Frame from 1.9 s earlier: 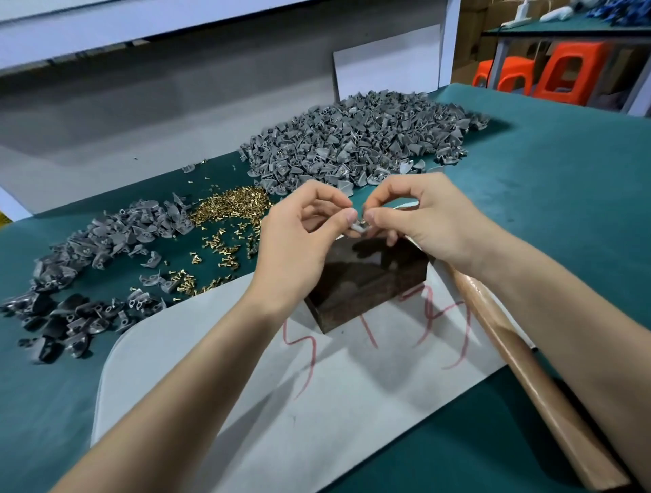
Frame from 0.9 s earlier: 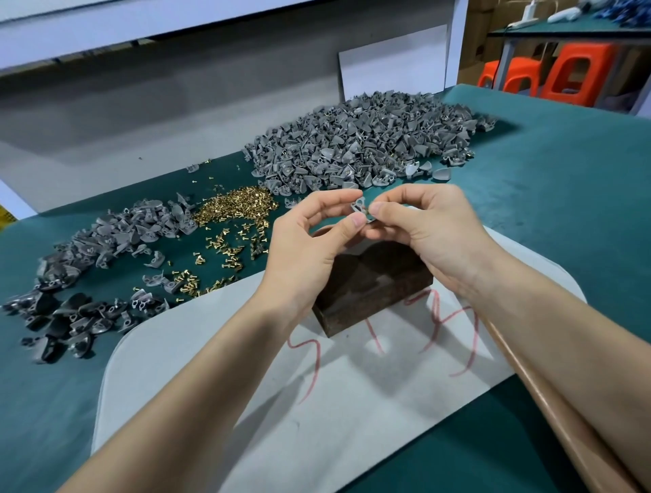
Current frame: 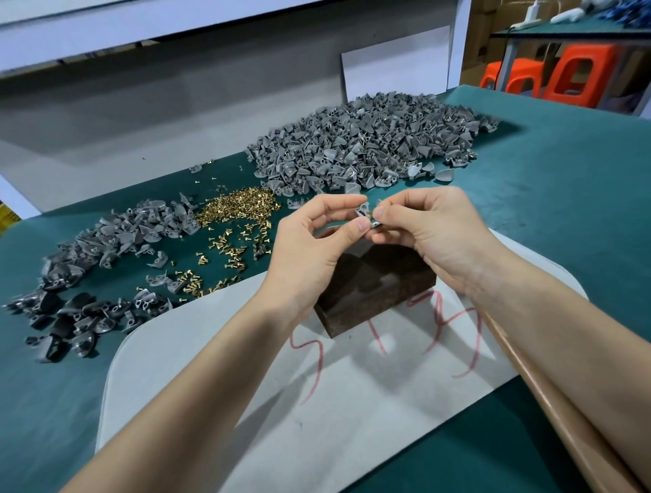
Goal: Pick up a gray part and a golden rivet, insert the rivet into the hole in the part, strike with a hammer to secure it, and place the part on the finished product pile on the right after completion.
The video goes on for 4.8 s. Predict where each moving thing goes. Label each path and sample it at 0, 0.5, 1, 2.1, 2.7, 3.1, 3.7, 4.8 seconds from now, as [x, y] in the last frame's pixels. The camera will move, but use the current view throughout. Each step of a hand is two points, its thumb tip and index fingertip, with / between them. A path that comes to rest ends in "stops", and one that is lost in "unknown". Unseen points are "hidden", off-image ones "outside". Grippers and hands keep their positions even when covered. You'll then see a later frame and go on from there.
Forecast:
wooden-handled hammer: [496, 331] [496, 331] [496, 331] [496, 331] [496, 331] [503, 326] [578, 269] [560, 313]
gray plastic part: [366, 213] [367, 214] [368, 216] [370, 216] [367, 212] [381, 245] [378, 247] [377, 249]
golden rivet: [373, 218] [373, 217] hidden [374, 214] [373, 214] [376, 238] [374, 241] hidden
left hand: [368, 222]/[367, 200] [369, 224]/[368, 202] [370, 226]/[370, 204] [368, 224]/[369, 201] [367, 222]/[369, 199] [378, 243]/[378, 236] [371, 248]/[368, 247] [372, 247]/[368, 248]
right hand: [370, 213]/[371, 217] [370, 213]/[373, 220] [370, 216]/[373, 222] [374, 203]/[370, 216] [374, 207]/[374, 215] [421, 243]/[454, 247] [397, 178]/[415, 176] [391, 203]/[428, 214]

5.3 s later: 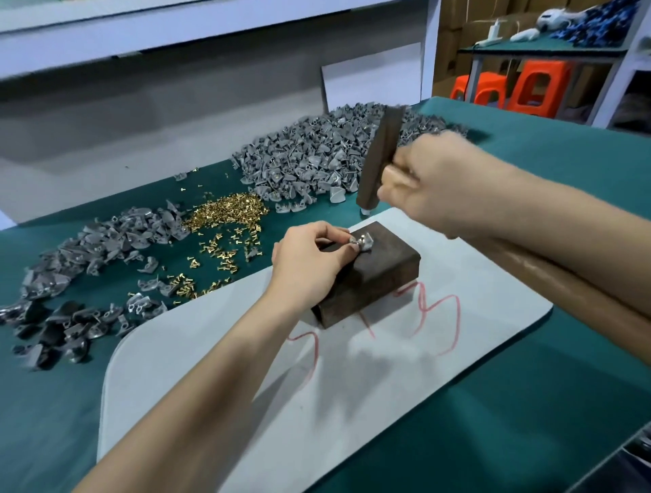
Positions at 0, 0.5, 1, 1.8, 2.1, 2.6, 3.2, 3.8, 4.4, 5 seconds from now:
wooden-handled hammer: [519, 264] [514, 277] [524, 269] [464, 293] [460, 305] [456, 304] [454, 312] stops
left hand: [358, 246]/[354, 245] [356, 246]/[352, 246] [354, 248]/[352, 247] [357, 246]/[358, 241] [345, 248]/[350, 247] [221, 176]/[194, 157] [172, 254]/[160, 245] [216, 265]/[220, 265] [370, 230]/[374, 226] [359, 224]/[372, 209]
right hand: [379, 186]/[407, 204] [372, 204]/[396, 213] [372, 205]/[397, 211] [401, 201]/[406, 217] [404, 222]/[425, 243] [402, 222]/[419, 239] [391, 220]/[411, 219] [396, 221]/[412, 220] [377, 209]/[363, 201] [374, 214]/[375, 208]

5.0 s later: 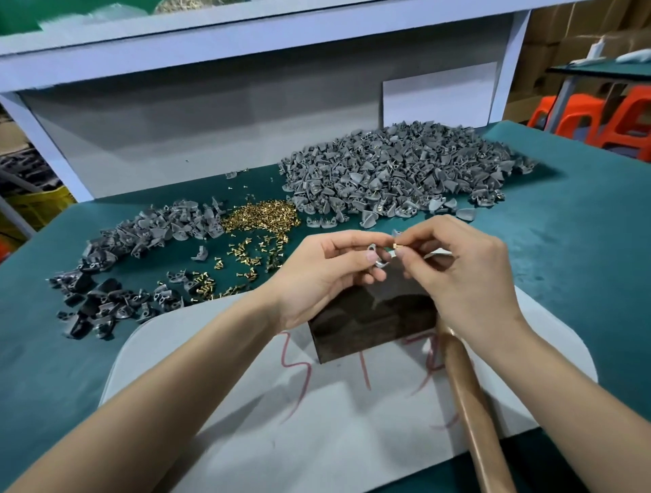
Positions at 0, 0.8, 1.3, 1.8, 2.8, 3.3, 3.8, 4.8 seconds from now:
golden rivet: [395, 246] [387, 255] [390, 256] hidden hidden hidden [389, 253] [391, 260]
left hand: [377, 259]/[394, 245] [385, 259]/[376, 243] [382, 269]/[383, 238] [382, 273]/[384, 251] [386, 277]/[384, 252] [385, 278]/[383, 255] [379, 261]/[378, 238] [388, 271]/[380, 246]
right hand: [396, 251]/[396, 245] [384, 259]/[392, 258] [390, 259]/[396, 261] [391, 265]/[391, 264] [390, 266]/[391, 266] [389, 265]/[391, 268] [389, 253]/[388, 251] [388, 258]/[393, 260]

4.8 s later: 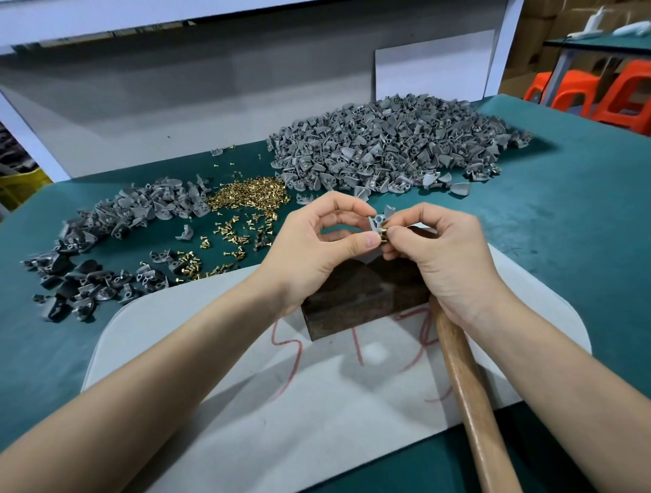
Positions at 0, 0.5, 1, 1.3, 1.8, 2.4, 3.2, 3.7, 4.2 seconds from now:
wooden-handled hammer: [458, 354] [458, 354] [458, 354] [458, 354] [458, 354] [458, 354] [520, 331] [576, 343] [550, 325]
gray plastic part: [377, 225] [378, 228] [379, 228] [379, 229] [376, 231] [378, 228] [378, 257] stops
golden rivet: [384, 233] [385, 233] [386, 232] [386, 232] [383, 233] [387, 232] [376, 251] stops
left hand: [380, 244]/[372, 218] [379, 247]/[374, 221] [380, 248]/[375, 221] [379, 250]/[375, 223] [376, 254]/[372, 229] [383, 247]/[373, 222] [371, 254]/[372, 258] [371, 258]/[371, 256] [370, 253]/[368, 254]
right hand: [381, 232]/[386, 232] [383, 236]/[389, 236] [383, 233]/[390, 235] [382, 238]/[389, 238] [383, 241]/[386, 242] [436, 218]/[431, 225] [441, 229]/[448, 227] [400, 193]/[421, 226] [391, 172]/[420, 207]

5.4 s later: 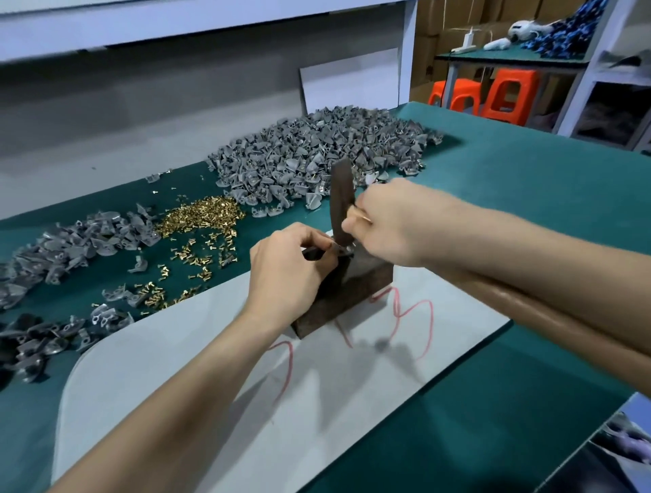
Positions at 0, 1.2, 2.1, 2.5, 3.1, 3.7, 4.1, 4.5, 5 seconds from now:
wooden-handled hammer: [493, 295] [446, 290] [431, 316] stops
gray plastic part: hidden hidden hidden hidden [145, 255] hidden hidden hidden [334, 221]
left hand: [336, 251]/[337, 251] [334, 247]/[338, 253] [130, 246]/[117, 246] [108, 256]/[108, 266] [157, 262]/[161, 260] [337, 215]/[341, 216] [339, 213]/[349, 211] [338, 212]/[355, 206] [332, 218]/[342, 198]
right hand: [345, 199]/[375, 215] [369, 213]/[373, 237] [376, 223]/[394, 230] [378, 224]/[392, 232] [377, 225]/[392, 235] [354, 208]/[349, 198] [349, 212]/[345, 205] [355, 203]/[352, 201] [342, 214]/[342, 210]

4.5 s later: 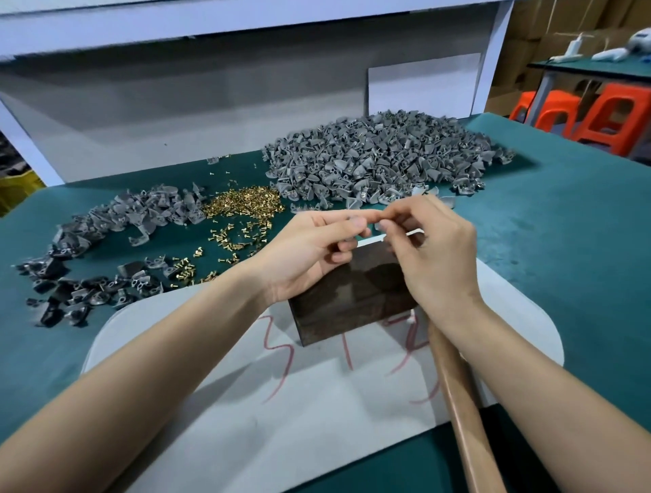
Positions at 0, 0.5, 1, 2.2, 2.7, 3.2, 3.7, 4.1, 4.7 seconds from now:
gray plastic part: hidden [363, 234] [366, 240] [370, 224] [370, 221] [374, 227] stops
left hand: [366, 226]/[385, 222] [360, 230]/[376, 211] [354, 250]/[389, 217] [367, 234]/[369, 220] [366, 239]/[377, 212] [369, 243]/[376, 221] [370, 247]/[374, 224] stops
right hand: [387, 220]/[383, 217] [369, 229]/[368, 226] [378, 228]/[373, 225] [376, 230]/[377, 229] [376, 222]/[378, 224] [377, 227]/[381, 228] [376, 227]/[381, 230] [375, 230]/[380, 232] [375, 233]/[379, 238]

